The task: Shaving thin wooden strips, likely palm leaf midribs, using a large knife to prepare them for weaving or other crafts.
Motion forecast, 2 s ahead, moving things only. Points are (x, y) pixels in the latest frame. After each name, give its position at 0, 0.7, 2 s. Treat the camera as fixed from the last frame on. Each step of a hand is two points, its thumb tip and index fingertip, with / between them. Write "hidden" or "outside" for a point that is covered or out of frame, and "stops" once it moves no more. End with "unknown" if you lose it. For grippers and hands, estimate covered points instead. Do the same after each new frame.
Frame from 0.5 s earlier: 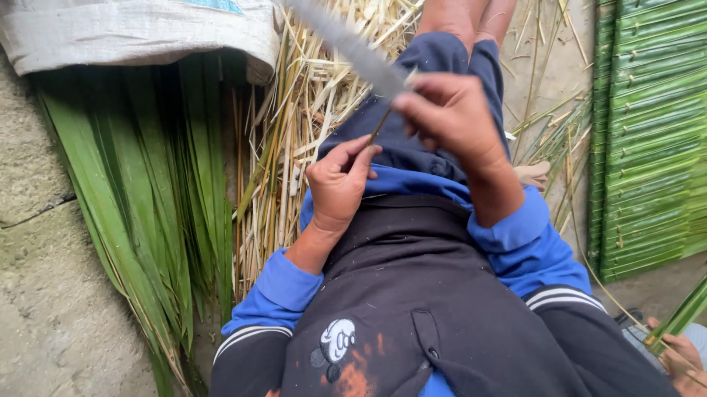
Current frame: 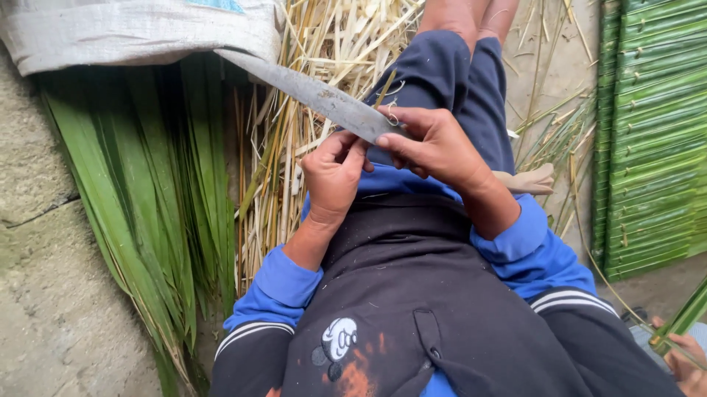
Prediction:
large knife with wooden handle: (365, 119) (367, 116) (446, 76)
short thin green strip: (376, 105) (378, 100) (366, 122)
left hand: (366, 138)/(371, 136) (367, 138)/(367, 131) (353, 147)/(357, 130)
right hand: (384, 142)/(374, 111) (384, 133)/(376, 102) (434, 80)/(427, 46)

